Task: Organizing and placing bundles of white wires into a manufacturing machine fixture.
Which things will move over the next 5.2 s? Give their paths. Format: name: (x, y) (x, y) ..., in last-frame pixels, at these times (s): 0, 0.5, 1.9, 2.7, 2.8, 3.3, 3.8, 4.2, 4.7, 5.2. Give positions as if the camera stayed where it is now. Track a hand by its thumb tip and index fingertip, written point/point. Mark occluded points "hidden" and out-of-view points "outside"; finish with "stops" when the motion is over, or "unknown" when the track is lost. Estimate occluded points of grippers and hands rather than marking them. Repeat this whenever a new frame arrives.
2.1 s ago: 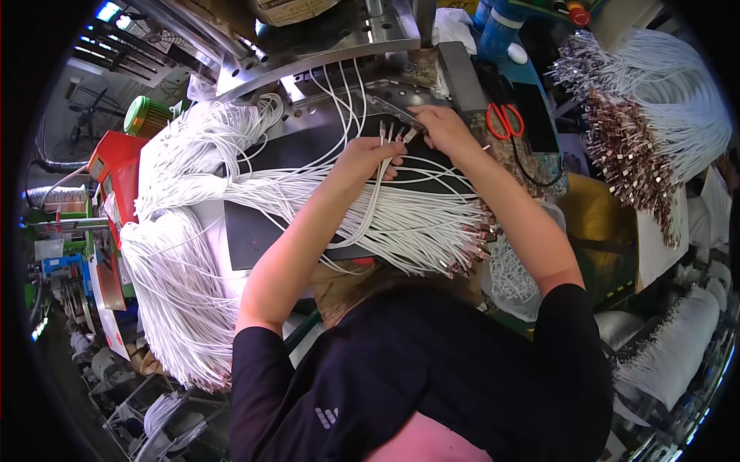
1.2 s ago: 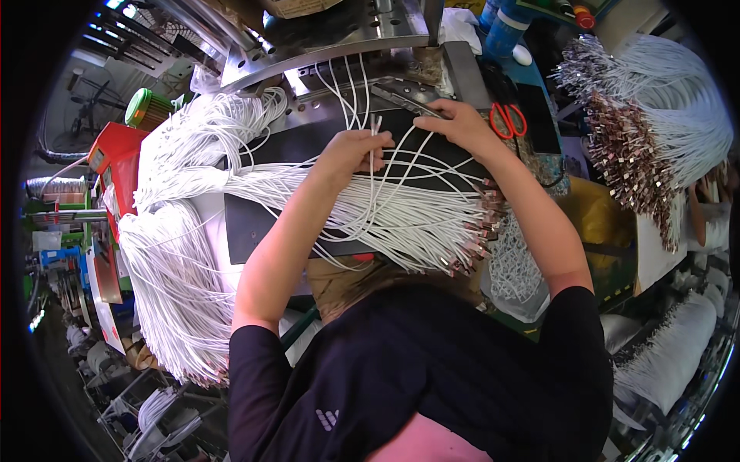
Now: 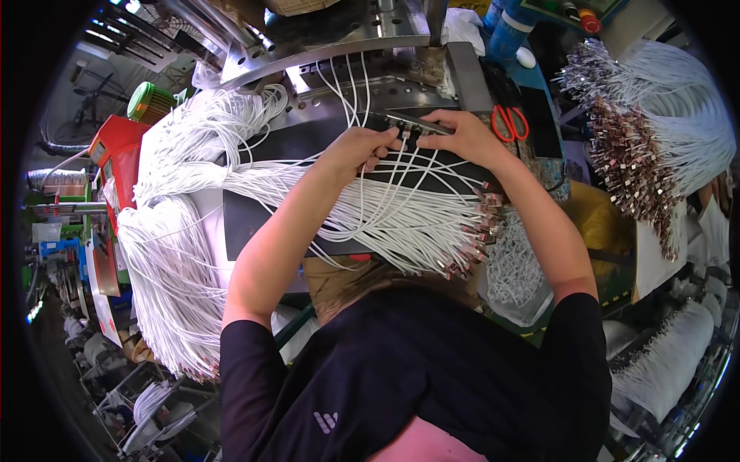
slotted metal fixture bar: (416, 122) (409, 131) (404, 130) hidden hidden hidden (339, 47) hidden hidden hidden
set of four white cables: (399, 165) (403, 174) (408, 165) (367, 117) (372, 113) (366, 101) (354, 106) stops
left hand: (396, 127)/(398, 149) (389, 125)/(370, 133) (419, 199)/(411, 191) (362, 71)/(351, 77) (351, 75)/(343, 69) (335, 66)/(329, 46) (309, 272)/(323, 280) (292, 261)/(297, 262) (291, 269)/(295, 267) (364, 247)/(359, 229)
right hand: (423, 145)/(420, 129) (428, 122)/(430, 110) (451, 143)/(443, 128) (380, 22)/(393, 10) (365, 49)/(371, 34) (368, 62)/(368, 46) (508, 255)/(508, 255) (473, 276)/(481, 258) (463, 274)/(469, 250) (474, 176)/(462, 162)

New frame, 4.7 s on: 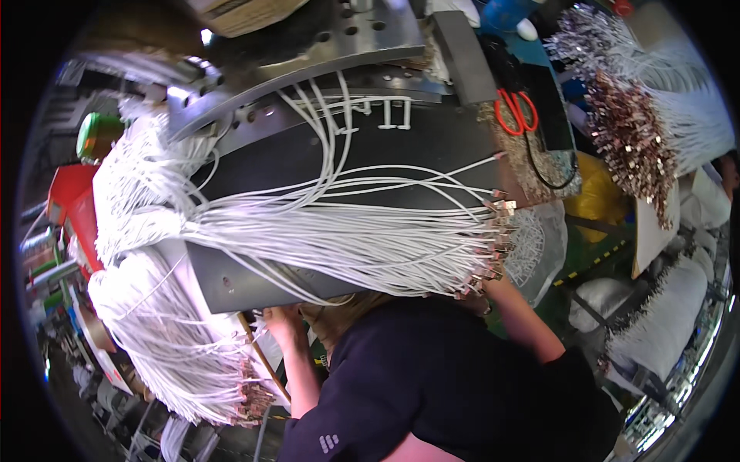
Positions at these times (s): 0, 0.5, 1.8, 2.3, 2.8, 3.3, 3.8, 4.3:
slotted metal fixture bar: (376, 90) (376, 90) (376, 90) (355, 94) (371, 91) (378, 91) (392, 101) (386, 122)
set of four white cables: hidden hidden (410, 259) (360, 182) (374, 178) (371, 182) (380, 182) (386, 195)
left hand: (279, 294)/(282, 290) (362, 286)/(351, 264) (397, 272)/(402, 286) (376, 141)/(389, 147) (387, 147)/(389, 151) (380, 145)/(388, 154) (372, 138)/(381, 147) (381, 140)/(387, 152)
right hand: (463, 270)/(466, 242) (486, 192)/(467, 171) (425, 208)/(404, 193) (389, 118)/(375, 98) (401, 111)/(388, 114) (408, 116)/(397, 103) (410, 127)/(410, 108) (407, 149)/(402, 127)

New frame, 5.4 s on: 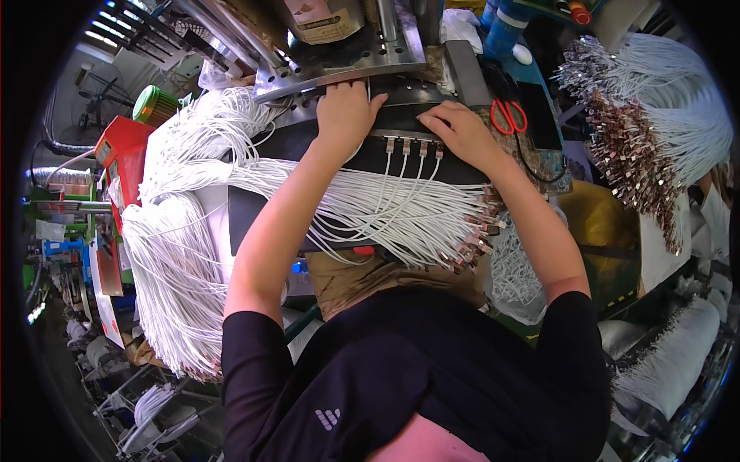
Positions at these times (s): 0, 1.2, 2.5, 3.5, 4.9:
slotted metal fixture bar: hidden hidden (385, 93) (410, 104) (410, 104)
set of four white cables: (408, 173) (408, 173) (408, 173) (369, 119) (366, 106)
left hand: (378, 82)/(361, 76) (374, 107)/(361, 114) (357, 166)/(359, 156) (359, 76)/(360, 66) (316, 256)/(326, 260)
right hand: (429, 121)/(427, 118) (432, 116)/(426, 107) (425, 98)/(423, 80) (384, 27)/(388, 20) (489, 250)/(488, 247)

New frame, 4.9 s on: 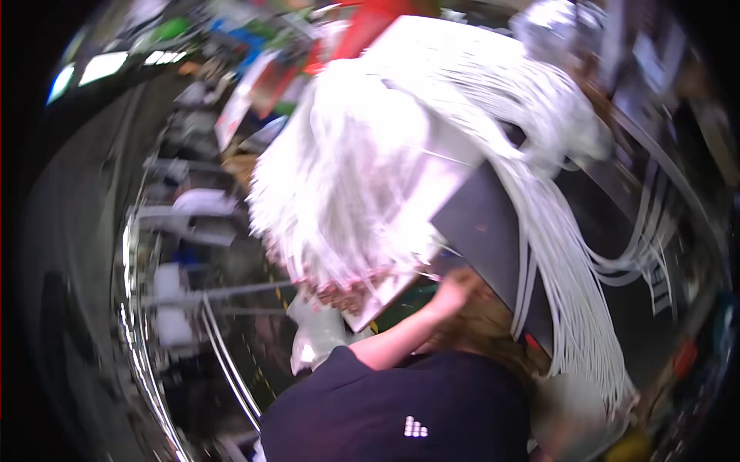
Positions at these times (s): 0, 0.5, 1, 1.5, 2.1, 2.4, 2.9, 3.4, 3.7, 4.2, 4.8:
set of four white cables: hidden hidden hidden hidden (625, 333) (625, 301) (640, 309) (614, 297) (618, 280) (617, 292) (623, 288)
white plastic molding runner: (659, 275) (659, 275) (659, 275) (647, 424) hidden hidden hidden hidden hidden hidden hidden
left hand: (478, 275)/(480, 286) (487, 268)/(492, 282) (487, 298)/(490, 315) (571, 261)/(585, 237) (613, 333)/(619, 313) (598, 255)/(595, 245) (630, 314)/(617, 302) (631, 305)/(627, 313) (646, 269)/(645, 269) (635, 298)/(631, 292) (641, 292)/(634, 295)
right hand: (564, 383)/(565, 379) (567, 345)/(573, 337) (627, 416)/(611, 416) (654, 426)/(650, 414) (630, 351)/(663, 330) (643, 335)/(657, 314) (636, 338)/(644, 325) (635, 303)/(644, 277) (650, 293)/(667, 272) (665, 291)/(655, 275) (653, 292)/(651, 276)

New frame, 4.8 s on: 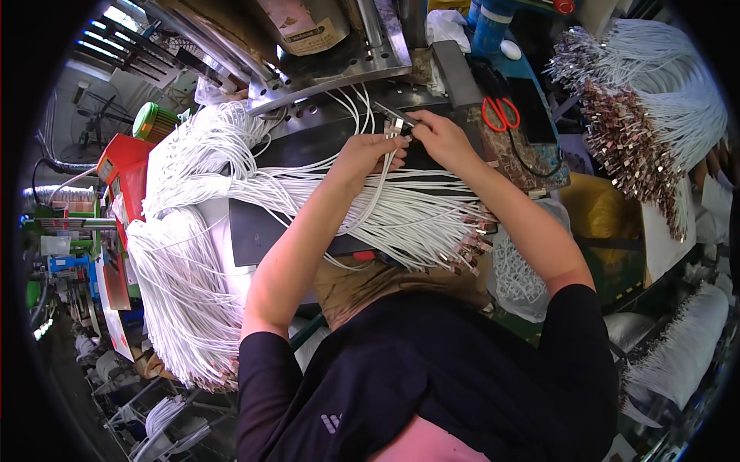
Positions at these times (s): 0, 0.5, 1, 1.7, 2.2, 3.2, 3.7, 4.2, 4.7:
slotted metal fixture bar: (399, 115) (402, 108) (410, 117) (411, 124) (410, 113) (413, 120) (411, 131) (418, 143) (418, 143)
slotted metal fixture bar: hidden hidden hidden hidden hidden (335, 63) (343, 58) (349, 54) (354, 68)
set of four white cables: (356, 109) (356, 109) (356, 109) (356, 109) (356, 109) (356, 109) (356, 109) (357, 111) (196, 126)
set of four white cables: (387, 156) (384, 162) (391, 165) (397, 170) (395, 165) (399, 162) (403, 172) (417, 183) (417, 183)
left hand: (401, 141)/(405, 148) (401, 142)/(405, 147) (396, 137)/(399, 144) (402, 152)/(395, 157) (397, 149)/(397, 154) (390, 143)/(390, 152) (392, 150)/(386, 159) (366, 87)/(353, 88) (188, 123)/(187, 116)
right hand: (416, 128)/(408, 124) (425, 129)/(419, 121) (419, 135)/(422, 125) (420, 145)/(424, 133) (422, 132)/(426, 121) (425, 143)/(425, 133) (425, 152)/(426, 140) (373, 35)/(374, 30) (362, 36)/(371, 27)

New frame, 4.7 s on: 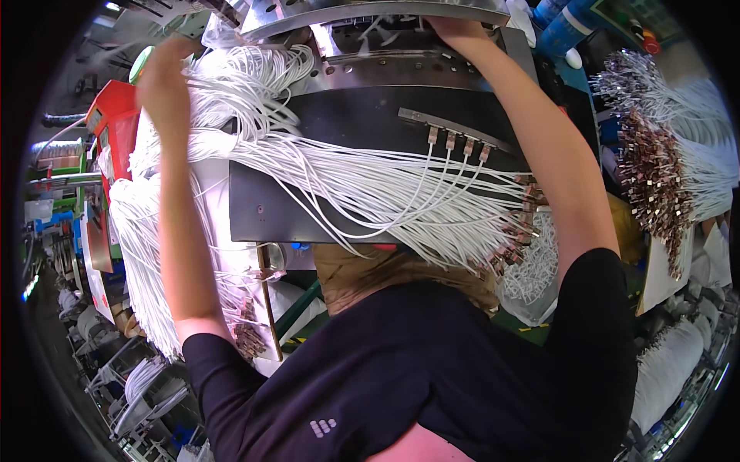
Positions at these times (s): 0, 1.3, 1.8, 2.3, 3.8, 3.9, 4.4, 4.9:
slotted metal fixture bar: (405, 29) (425, 80) stops
set of four white cables: (449, 173) (391, 102) (388, 84) (374, 80) stops
handful of white cables: hidden hidden hidden hidden hidden hidden (335, 122) (378, 106)
white plastic molding runner: (382, 35) (427, 100) (427, 100) (427, 100) (427, 100) (427, 100) (581, 192) hidden
left hand: (186, 67)/(186, 59) (403, 47)/(397, 43) (371, 29)/(365, 11) (363, 167)/(361, 166) (327, 243)/(345, 254) (364, 230)/(366, 234) (374, 163)/(350, 133) (348, 133)/(326, 123)
right hand: outside outside (391, 33)/(395, 11) (536, 99)/(529, 81) (556, 229)/(550, 239) (570, 203)/(557, 206) (602, 178)/(587, 177) (564, 220)/(567, 208)

